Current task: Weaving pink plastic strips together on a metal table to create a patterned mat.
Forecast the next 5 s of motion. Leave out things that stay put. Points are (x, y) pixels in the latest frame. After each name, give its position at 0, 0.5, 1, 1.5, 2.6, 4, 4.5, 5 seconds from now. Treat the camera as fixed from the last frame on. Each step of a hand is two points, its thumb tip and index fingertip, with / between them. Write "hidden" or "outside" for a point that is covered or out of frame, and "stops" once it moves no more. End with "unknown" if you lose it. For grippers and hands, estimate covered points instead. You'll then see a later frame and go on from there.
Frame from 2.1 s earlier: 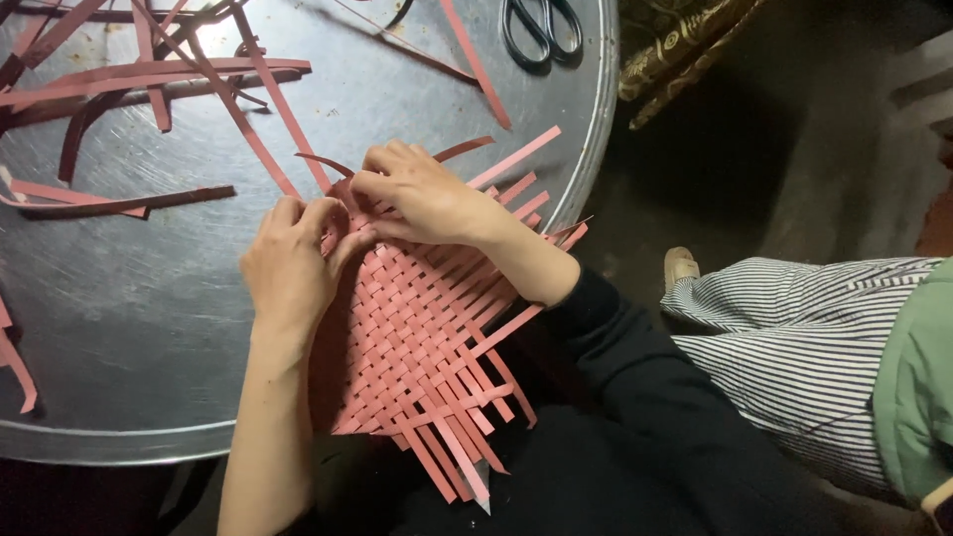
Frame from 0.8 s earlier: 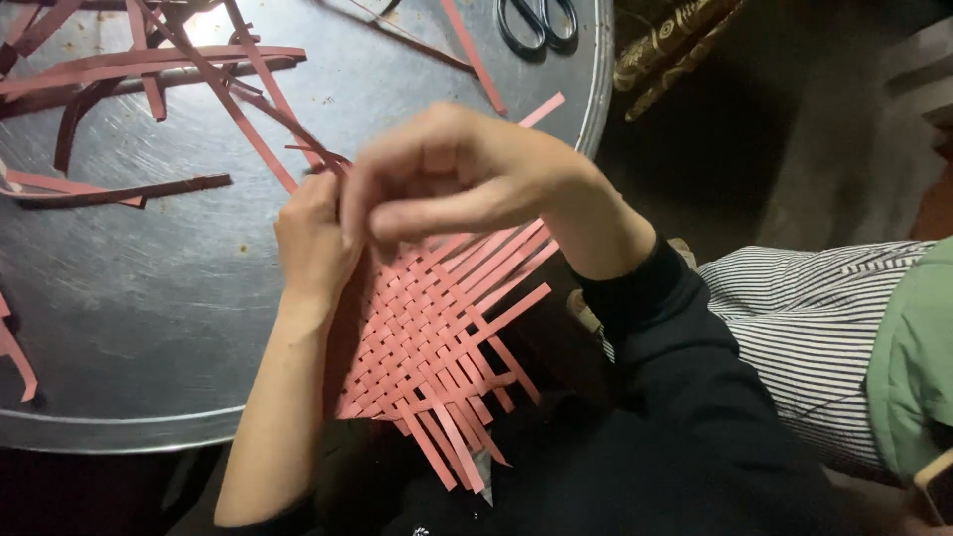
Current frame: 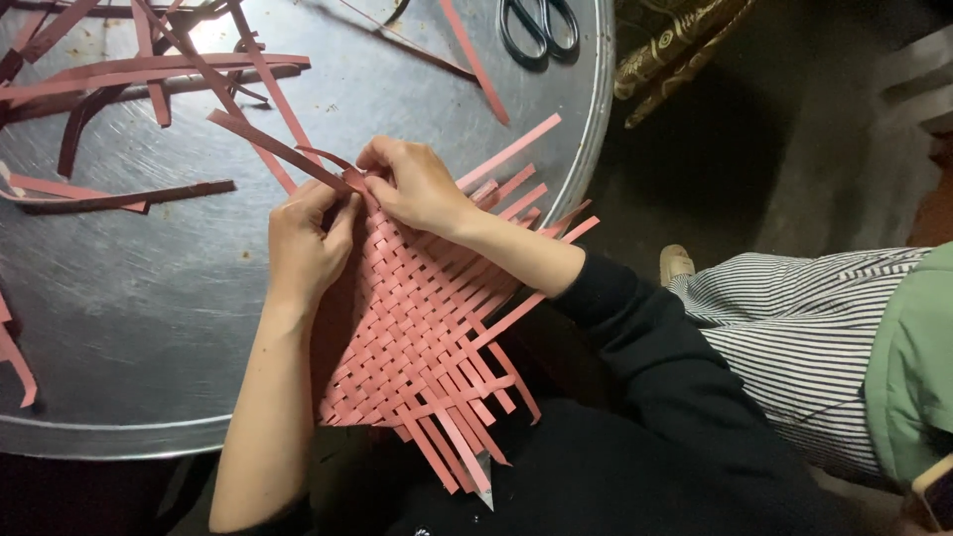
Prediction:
left hand: (356, 195)/(361, 203) (356, 194)/(361, 202) (361, 210)/(362, 207) (373, 217)/(364, 206) (317, 217)/(301, 203) (336, 226)/(320, 199) (323, 230)/(325, 205) (318, 229)/(330, 203)
right hand: (369, 183)/(358, 168) (378, 185)/(364, 177) (383, 203)/(365, 208) (380, 194)/(380, 178) (378, 198)/(384, 189) (358, 252)/(344, 198) (342, 244)/(337, 211) (333, 215)/(339, 209)

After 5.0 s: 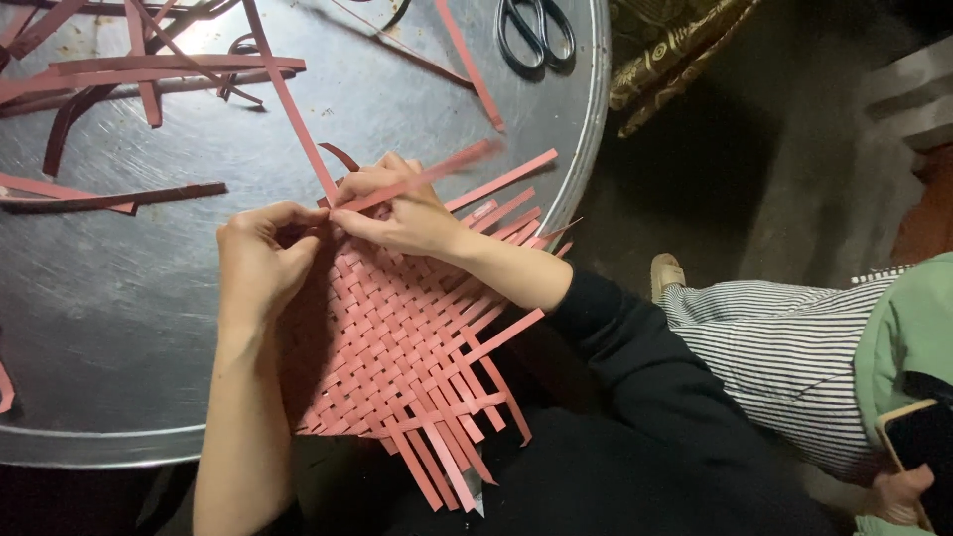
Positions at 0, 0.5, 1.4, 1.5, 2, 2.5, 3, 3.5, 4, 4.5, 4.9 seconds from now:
left hand: (314, 234)/(326, 208) (326, 225)/(317, 202) (337, 230)/(339, 202) (337, 229)/(340, 203) (330, 223)/(337, 207) (337, 220)/(328, 207) (332, 217)/(324, 205) (332, 222)/(320, 207) (323, 224)/(341, 204) (352, 202)/(338, 205) (342, 193)/(338, 200)
right hand: (330, 219)/(335, 214) (336, 221)/(355, 218) (346, 231)/(344, 190) (347, 231)/(337, 188) (347, 225)/(364, 224) (357, 232)/(345, 227) (348, 186)/(375, 181) (346, 184)/(376, 182) (344, 196)/(370, 198) (368, 178)/(355, 164) (376, 201)/(354, 183)

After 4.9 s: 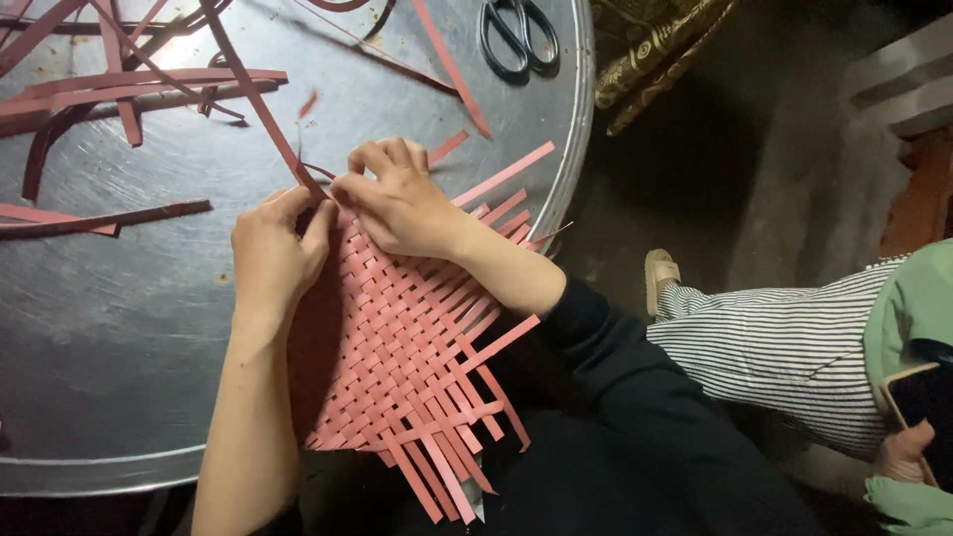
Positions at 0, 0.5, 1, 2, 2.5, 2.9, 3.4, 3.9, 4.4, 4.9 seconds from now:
pink woven plastic strip mat: (386, 335) (385, 334) (390, 339) (380, 332) (355, 341) (357, 332) (357, 319) stops
left hand: (330, 204)/(326, 211) (337, 214)/(335, 209) (368, 245)/(336, 216) (317, 233)/(309, 229) (254, 245)/(253, 228) (305, 233)/(291, 217) (303, 212)/(289, 187) (292, 224)/(281, 192) (287, 226)/(275, 197) (290, 225)/(286, 204)
right hand: (365, 211)/(342, 194) (354, 208)/(363, 216) (359, 225)/(359, 189) (383, 221)/(369, 194) (605, 447)/(558, 442) (395, 325)/(380, 327) (365, 288)/(349, 266) (393, 347)/(357, 272) (356, 236)/(344, 208) (331, 219)/(323, 175)

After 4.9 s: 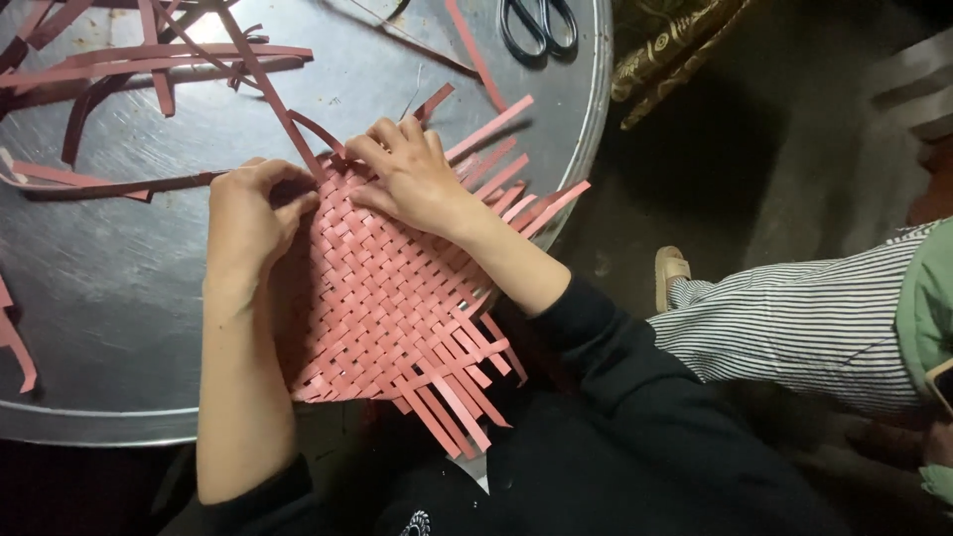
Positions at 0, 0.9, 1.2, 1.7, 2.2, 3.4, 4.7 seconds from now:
pink woven plastic strip mat: (372, 292) (380, 293) (379, 295) (379, 295) (376, 298) (383, 298) (403, 337)
left hand: (316, 199)/(313, 179) (332, 190)/(338, 159) (310, 196)/(333, 161) (316, 164)/(286, 136) (284, 176)/(289, 177) (322, 193)/(316, 180) (405, 249)/(378, 196)
right hand: (356, 196)/(350, 153) (337, 195)/(344, 150) (334, 192)/(353, 158) (342, 203)/(356, 170) (342, 201)/(333, 171) (344, 184)/(343, 151) (457, 462)/(461, 461)

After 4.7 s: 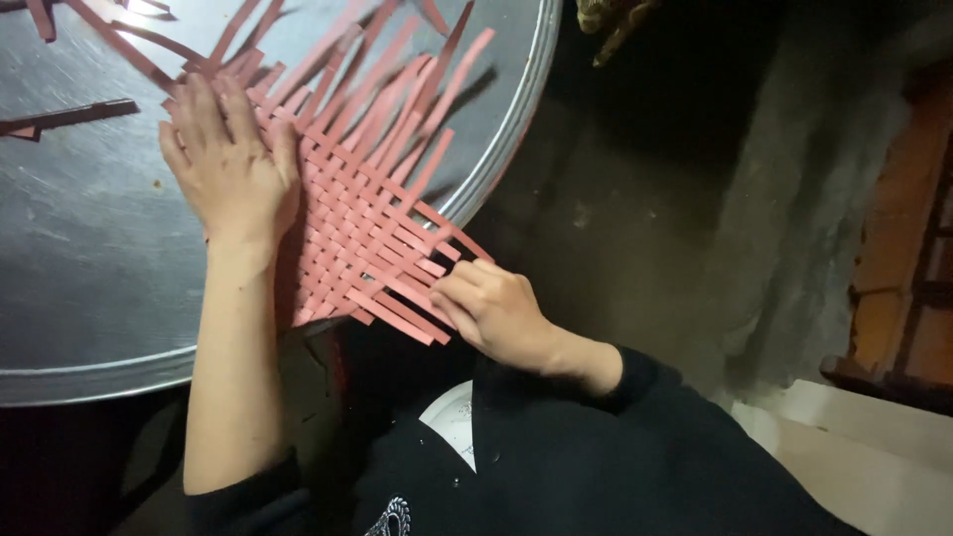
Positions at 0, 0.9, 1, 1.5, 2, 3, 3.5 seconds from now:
left hand: (285, 120)/(224, 71) (281, 123)/(226, 74) (279, 124)/(227, 76) (285, 128)/(232, 82) (288, 123)/(231, 83) (185, 158)/(170, 110) (187, 161)/(171, 111)
right hand: (432, 301)/(436, 301) (418, 291)/(448, 312) (419, 290)/(447, 314) (425, 299)/(451, 318) (427, 297)/(434, 308) (443, 282)/(449, 281) (429, 285)/(443, 281)

